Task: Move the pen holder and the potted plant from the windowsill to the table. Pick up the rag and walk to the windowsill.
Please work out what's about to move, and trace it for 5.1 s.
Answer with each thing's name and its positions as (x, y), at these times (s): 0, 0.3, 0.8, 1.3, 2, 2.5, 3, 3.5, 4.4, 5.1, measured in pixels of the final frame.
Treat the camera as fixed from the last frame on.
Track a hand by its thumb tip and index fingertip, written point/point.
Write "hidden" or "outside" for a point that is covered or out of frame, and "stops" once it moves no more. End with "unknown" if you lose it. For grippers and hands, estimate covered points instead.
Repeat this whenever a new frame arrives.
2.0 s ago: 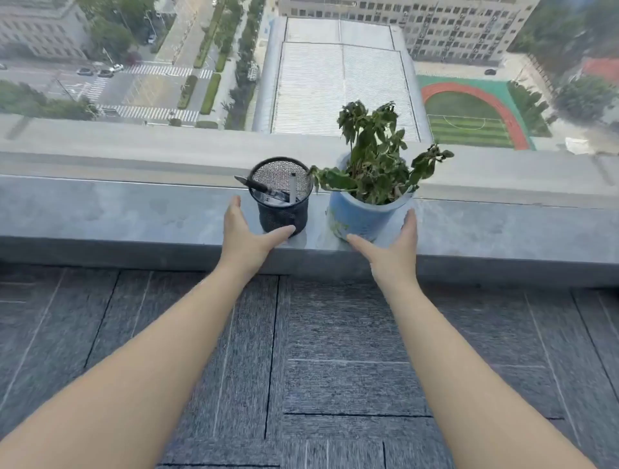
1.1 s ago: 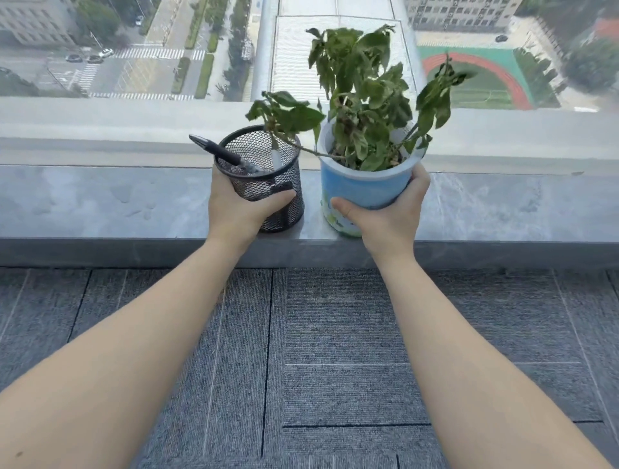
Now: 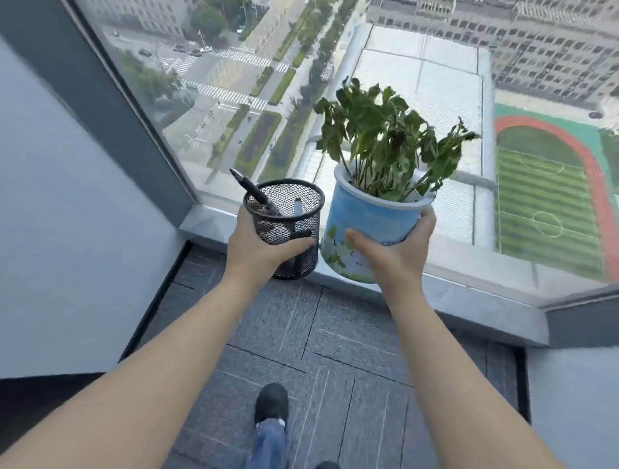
black mesh pen holder: (285, 227) (109, 329) hidden hidden hidden hidden hidden hidden hidden hidden
plant in a blue pot: (379, 201) (304, 218) hidden hidden hidden hidden hidden hidden hidden hidden
left hand: (313, 241)/(277, 203) (177, 336)/(98, 262) unknown
right hand: (347, 235)/(400, 197) (262, 307)/(340, 186) unknown

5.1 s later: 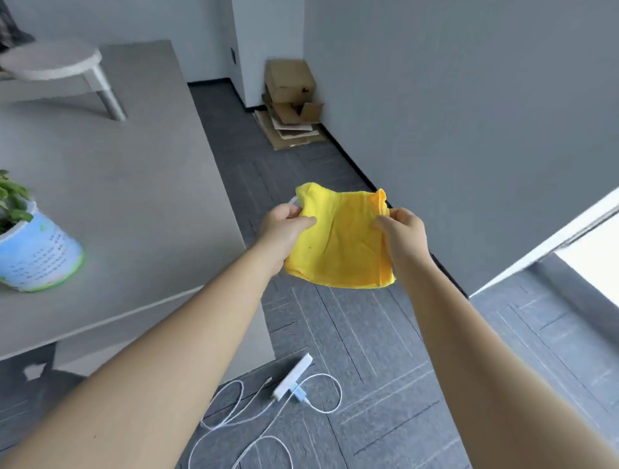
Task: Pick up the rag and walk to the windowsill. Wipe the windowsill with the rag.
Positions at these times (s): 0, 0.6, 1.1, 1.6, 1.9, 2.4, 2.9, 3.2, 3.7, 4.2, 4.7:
yellow rag: (340, 238) outside outside outside outside outside (610, 289) (610, 290) (600, 285) (602, 287) (593, 280)
left hand: (314, 219)/(311, 215) outside outside outside outside (618, 276)/(617, 276) (599, 274)/(599, 271) (587, 267)/(584, 266) (568, 262)/(567, 258) (562, 259)/(560, 255) (559, 259)/(558, 254)
right hand: (375, 223)/(375, 220) outside outside outside outside outside outside (595, 280)/(605, 275) (589, 276)/(596, 271) (587, 274)/(598, 273) (581, 273)/(585, 266)

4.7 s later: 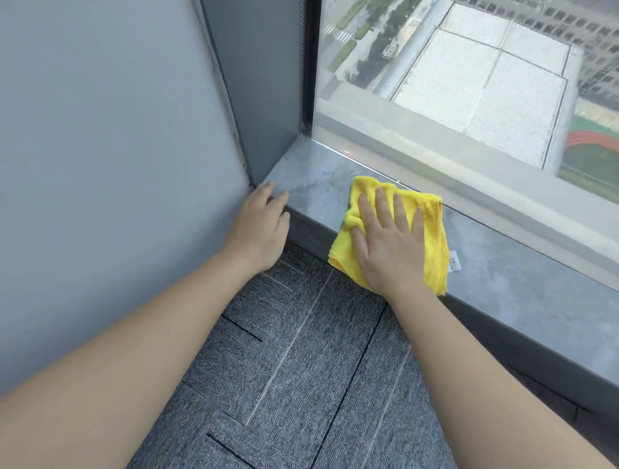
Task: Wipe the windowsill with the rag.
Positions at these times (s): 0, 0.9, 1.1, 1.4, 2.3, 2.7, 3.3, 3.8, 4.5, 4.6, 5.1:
yellow rag: (390, 235) (350, 205) (333, 189) (327, 200) (341, 205) (420, 250) (392, 230) (471, 299) (449, 258) (436, 257) (546, 338)
left hand: (283, 209)/(282, 186) (260, 200)/(259, 182) (256, 204)/(256, 185) (264, 198)/(264, 176) (278, 186)/(284, 172) (317, 193)/(318, 176) (315, 187)/(316, 173) (367, 199)/(365, 187) (374, 196)/(374, 183) (378, 196)/(377, 181) (422, 225)/(415, 210)
right hand: (355, 224)/(362, 190) (312, 191)/(330, 152) (293, 181)/(300, 143) (282, 199)/(270, 165) (297, 196)/(295, 163) (380, 235)/(398, 198) (355, 206)/(373, 173) (428, 285)/(432, 244) (414, 227)/(444, 200) (393, 230)/(405, 196) (496, 312)/(511, 275)

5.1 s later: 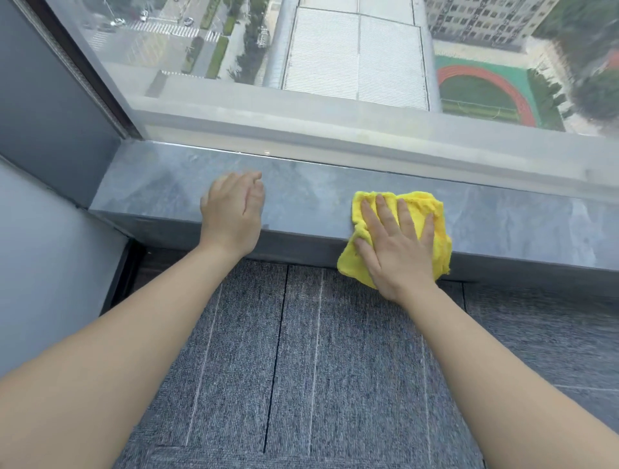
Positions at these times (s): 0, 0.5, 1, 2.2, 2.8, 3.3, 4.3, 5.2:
yellow rag: (398, 238) (379, 214) (417, 245) (518, 245) (468, 231) (523, 263) (559, 258) (555, 244)
left hand: (256, 183)/(259, 173) (253, 183)/(253, 175) (322, 195)/(320, 185) (408, 208)/(395, 193) (404, 212)/(381, 196) (434, 212)/(410, 198) (483, 223)/(458, 209) (511, 217)/(482, 194)
right hand: (353, 234)/(361, 198) (342, 185)/(380, 166) (383, 239)/(385, 205) (484, 232)/(500, 203) (426, 219)/(422, 186) (489, 252)/(475, 224) (530, 254)/(497, 219) (514, 222)/(512, 192)

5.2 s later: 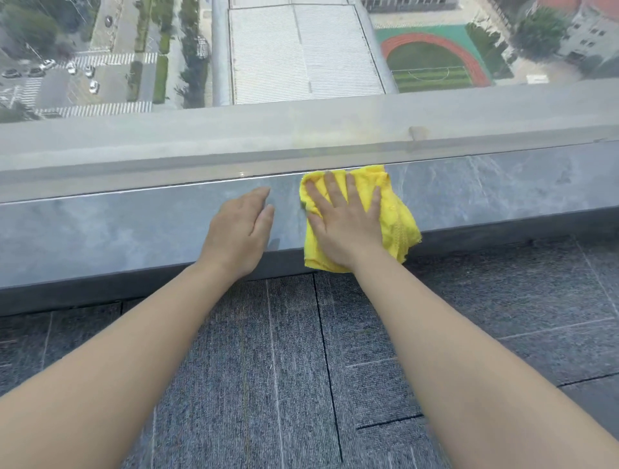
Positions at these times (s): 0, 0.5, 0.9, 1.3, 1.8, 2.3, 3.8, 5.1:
yellow rag: (357, 219) (448, 222) (445, 200) (446, 217) (478, 218) (506, 196) (586, 203) outside
left hand: (271, 209)/(267, 186) (343, 198)/(334, 189) (367, 203)/(350, 187) (369, 187)/(361, 178) (400, 184)/(399, 172) (439, 188)/(409, 189) (520, 178)/(482, 166) (604, 171)/(555, 164)
right hand: (307, 207)/(308, 175) (414, 213)/(427, 180) (409, 177)/(441, 158) (410, 212)/(403, 180) (454, 202)/(470, 177) (478, 169)/(520, 159) (557, 207)/(531, 193) outside

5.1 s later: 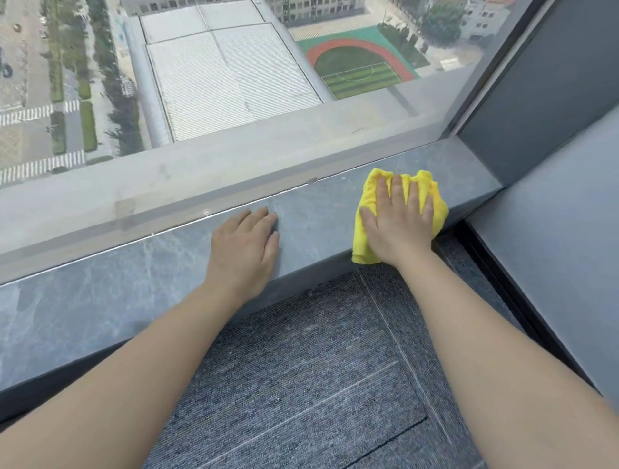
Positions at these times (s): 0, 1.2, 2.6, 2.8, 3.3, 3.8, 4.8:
yellow rag: (398, 215) (435, 199) (457, 177) (457, 176) (380, 223) (224, 331) hidden
left hand: (278, 231)/(273, 215) (326, 205)/(314, 195) (378, 183)/(366, 182) (372, 186)/(363, 177) (290, 212)/(287, 199) (121, 270)/(143, 258) unknown
right hand: (365, 206)/(383, 176) (405, 187)/(425, 162) (432, 156)/(446, 136) (428, 155)/(444, 137) (341, 216)/(341, 185) (193, 298)/(194, 331) unknown

